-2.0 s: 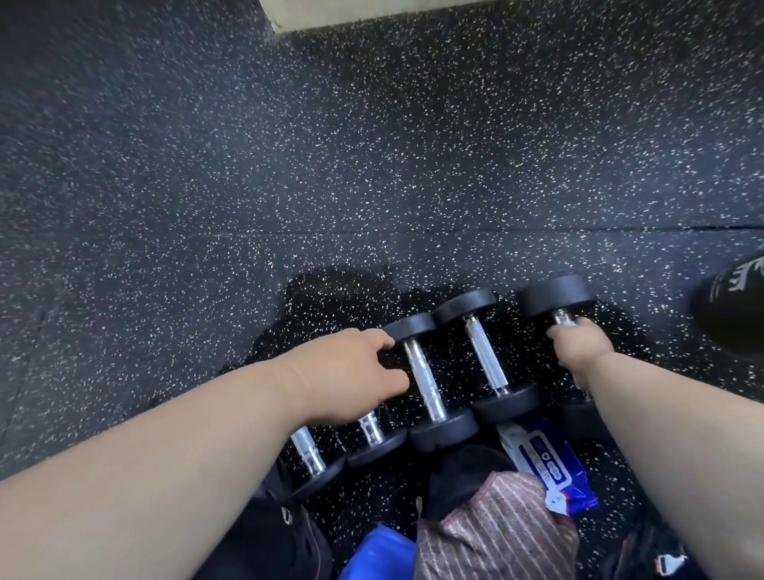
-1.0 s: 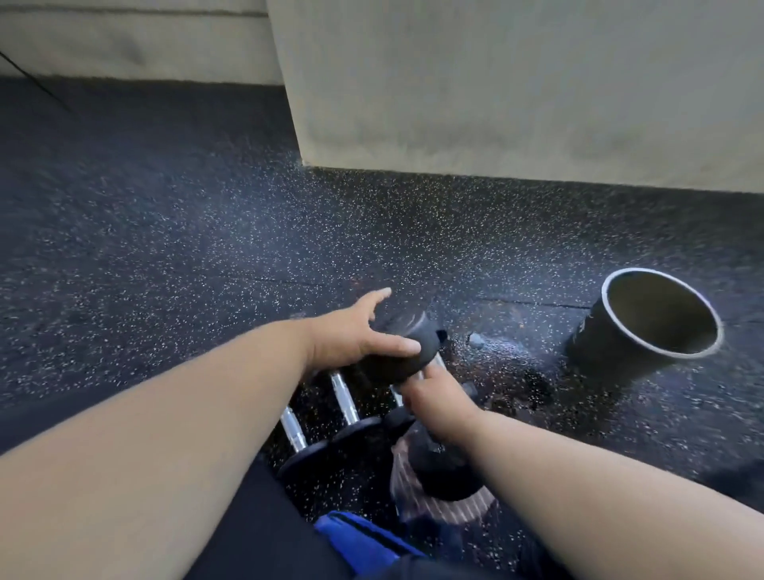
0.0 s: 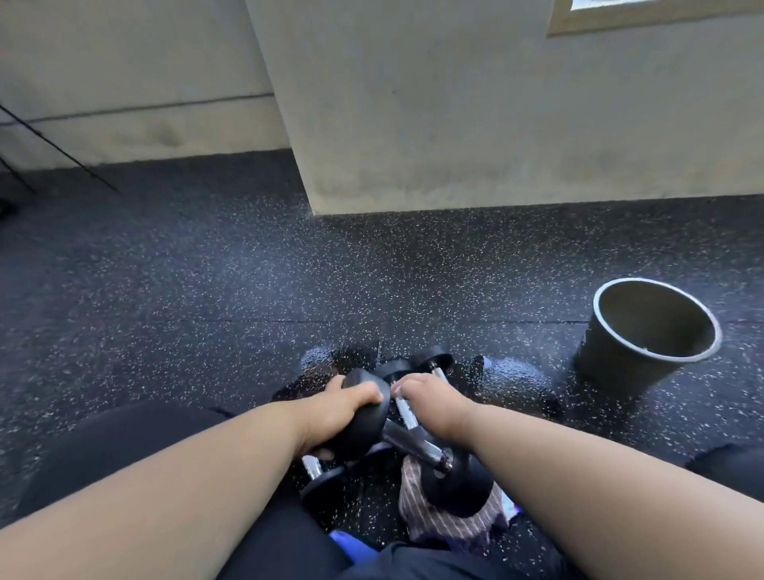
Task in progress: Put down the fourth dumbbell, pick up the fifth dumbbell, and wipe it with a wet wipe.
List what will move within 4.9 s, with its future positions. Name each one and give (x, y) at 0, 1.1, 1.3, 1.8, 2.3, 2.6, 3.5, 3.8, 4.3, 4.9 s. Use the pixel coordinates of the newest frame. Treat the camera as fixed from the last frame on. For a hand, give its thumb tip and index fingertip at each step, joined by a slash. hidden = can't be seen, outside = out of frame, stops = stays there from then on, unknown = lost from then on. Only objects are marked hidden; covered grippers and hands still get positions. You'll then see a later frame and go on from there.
left hand: (380, 393)/(366, 391) (379, 377)/(374, 378) stops
right hand: (416, 404)/(397, 397) (385, 403)/(390, 407) (389, 407)/(387, 405) (380, 406)/(385, 420) (379, 406)/(393, 413) (379, 402)/(394, 400) (387, 405)/(385, 418) (381, 408)/(395, 416) (378, 410)/(387, 417) (381, 411)/(386, 407)

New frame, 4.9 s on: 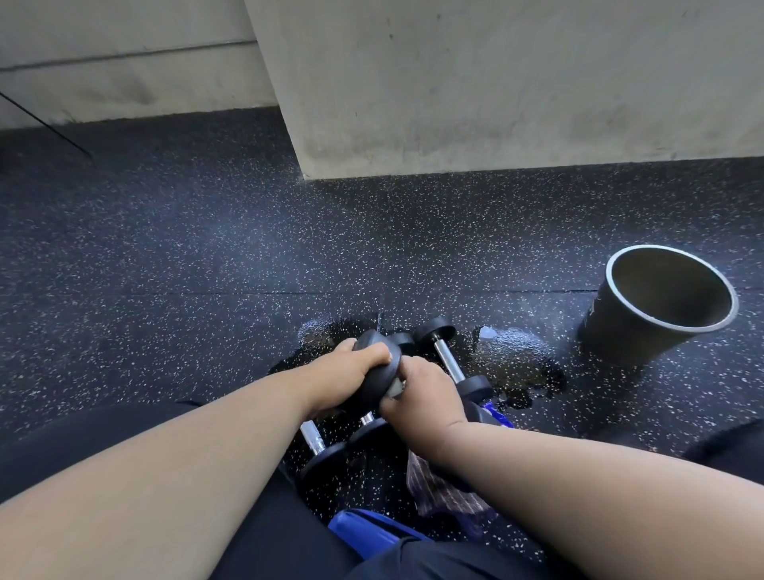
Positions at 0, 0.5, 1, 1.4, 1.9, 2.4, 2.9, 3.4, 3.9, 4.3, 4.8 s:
small white wet wipe: (396, 387) (400, 380) (402, 380) hidden hidden hidden hidden (391, 399) (397, 385) (394, 393) (411, 403)
right hand: (390, 391)/(395, 386) (379, 389)/(393, 382) (393, 380)/(402, 382) (393, 382)/(388, 396) (366, 427)/(376, 409) (376, 398)/(389, 399) (384, 403)/(385, 388) (375, 397)/(390, 397) (396, 382)/(401, 386) (388, 395)/(397, 404) (419, 399)/(429, 410)

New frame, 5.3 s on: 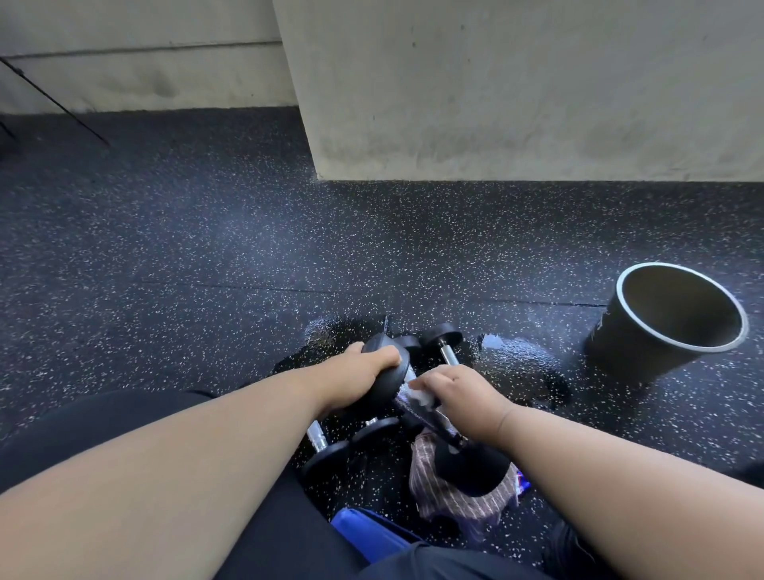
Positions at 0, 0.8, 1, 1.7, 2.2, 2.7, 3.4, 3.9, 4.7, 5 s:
small white wet wipe: (421, 397) (459, 430) (429, 396) (448, 439) hidden hidden hidden hidden (409, 402) (400, 402)
right hand: (428, 388)/(419, 398) (462, 414)/(458, 418) (434, 389)/(430, 392) (456, 434)/(460, 426) (418, 396)/(405, 403) (405, 437)/(428, 432) (433, 439)/(447, 427) (434, 449)/(447, 433) (410, 402)/(408, 401) (418, 419)/(414, 421)

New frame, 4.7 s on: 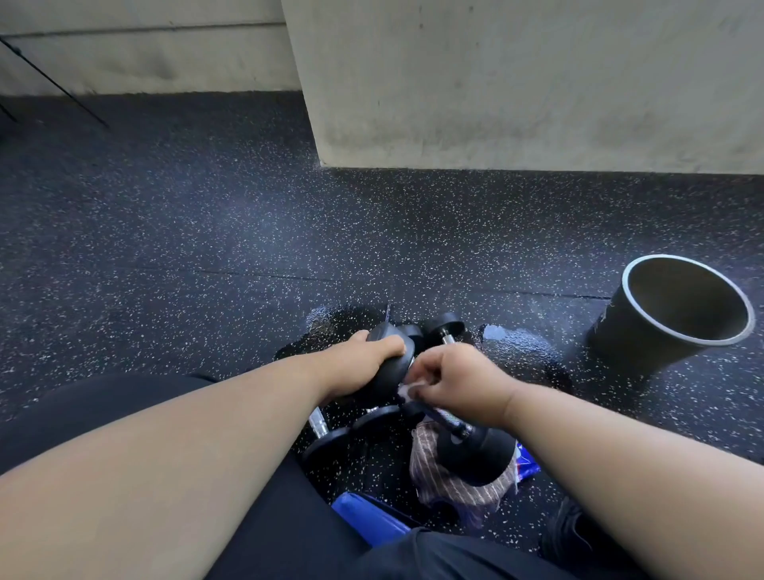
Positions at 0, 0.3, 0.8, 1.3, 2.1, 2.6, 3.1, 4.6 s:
small white wet wipe: (412, 390) (402, 389) hidden hidden (400, 406) (407, 418) hidden (438, 420)
right hand: (412, 389)/(410, 388) (420, 406)/(416, 408) (428, 422)/(432, 429) (464, 444)/(469, 434) (402, 404)/(405, 407) (398, 408)/(414, 405) (419, 421)/(434, 410) (439, 443)/(453, 425)

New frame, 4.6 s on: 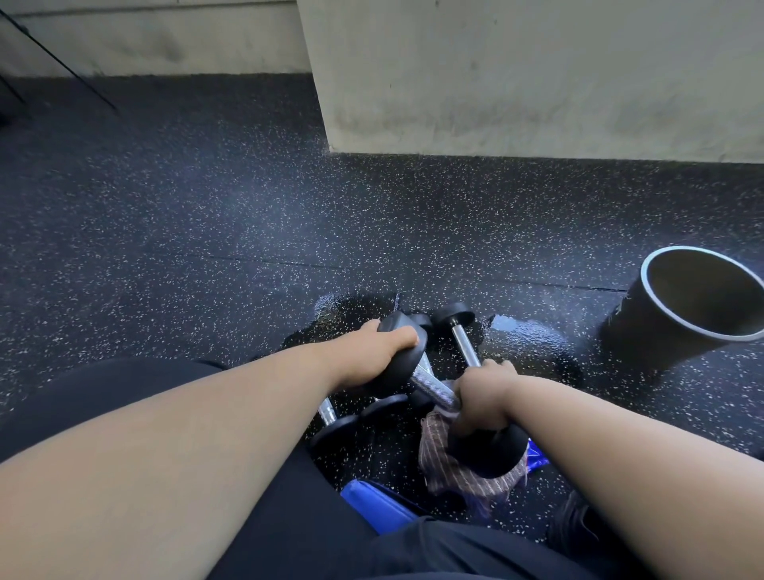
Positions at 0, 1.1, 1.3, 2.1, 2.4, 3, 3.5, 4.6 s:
small white wet wipe: (449, 410) (451, 416) (451, 417) (436, 369) (442, 383) (450, 393) (472, 405) hidden
right hand: (450, 434)/(464, 416) (431, 412)/(431, 391) (452, 401)/(444, 403) (440, 373)/(419, 363) (421, 365)/(419, 369) (464, 395)/(467, 406) (482, 396)/(483, 405) (459, 425)/(467, 413)

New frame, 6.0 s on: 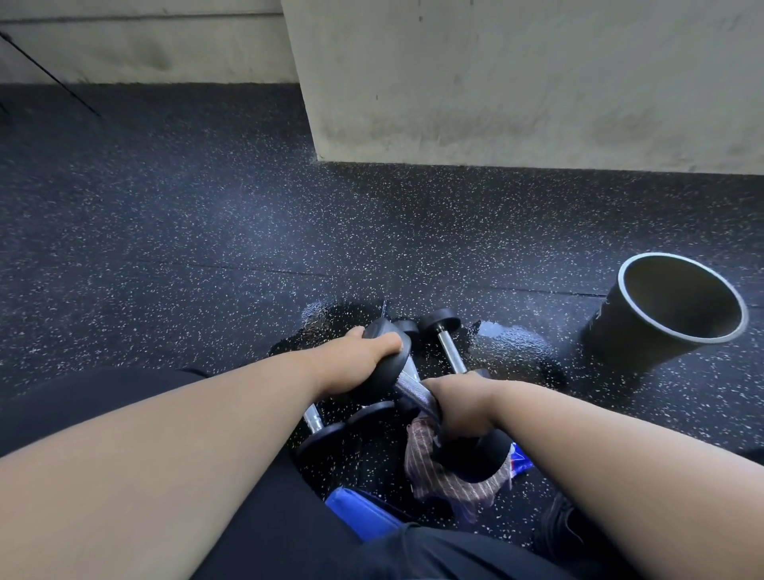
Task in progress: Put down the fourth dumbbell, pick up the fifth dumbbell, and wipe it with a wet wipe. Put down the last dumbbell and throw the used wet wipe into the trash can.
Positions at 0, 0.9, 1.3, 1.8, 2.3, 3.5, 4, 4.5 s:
black dumbbell with chrome handle: (425, 403) (425, 401) (425, 402) (424, 402) (423, 399) (426, 399) (432, 396) (441, 385)
small white wet wipe: hidden (459, 421) (451, 428) (451, 429) (452, 430) (447, 382) hidden hidden
left hand: (397, 343)/(379, 340) (396, 341)/(377, 341) (394, 343)/(374, 340) (395, 342)/(377, 345) (393, 341)/(375, 341) (396, 341)/(382, 345) (413, 335)/(394, 336) (440, 320)/(418, 319)
right hand: (438, 441)/(425, 407) (458, 435)/(447, 395) (462, 411)/(442, 402) (438, 431)/(429, 406) (451, 434)/(422, 397) (455, 383)/(436, 381) (451, 364)/(452, 363) (464, 333)/(463, 352)

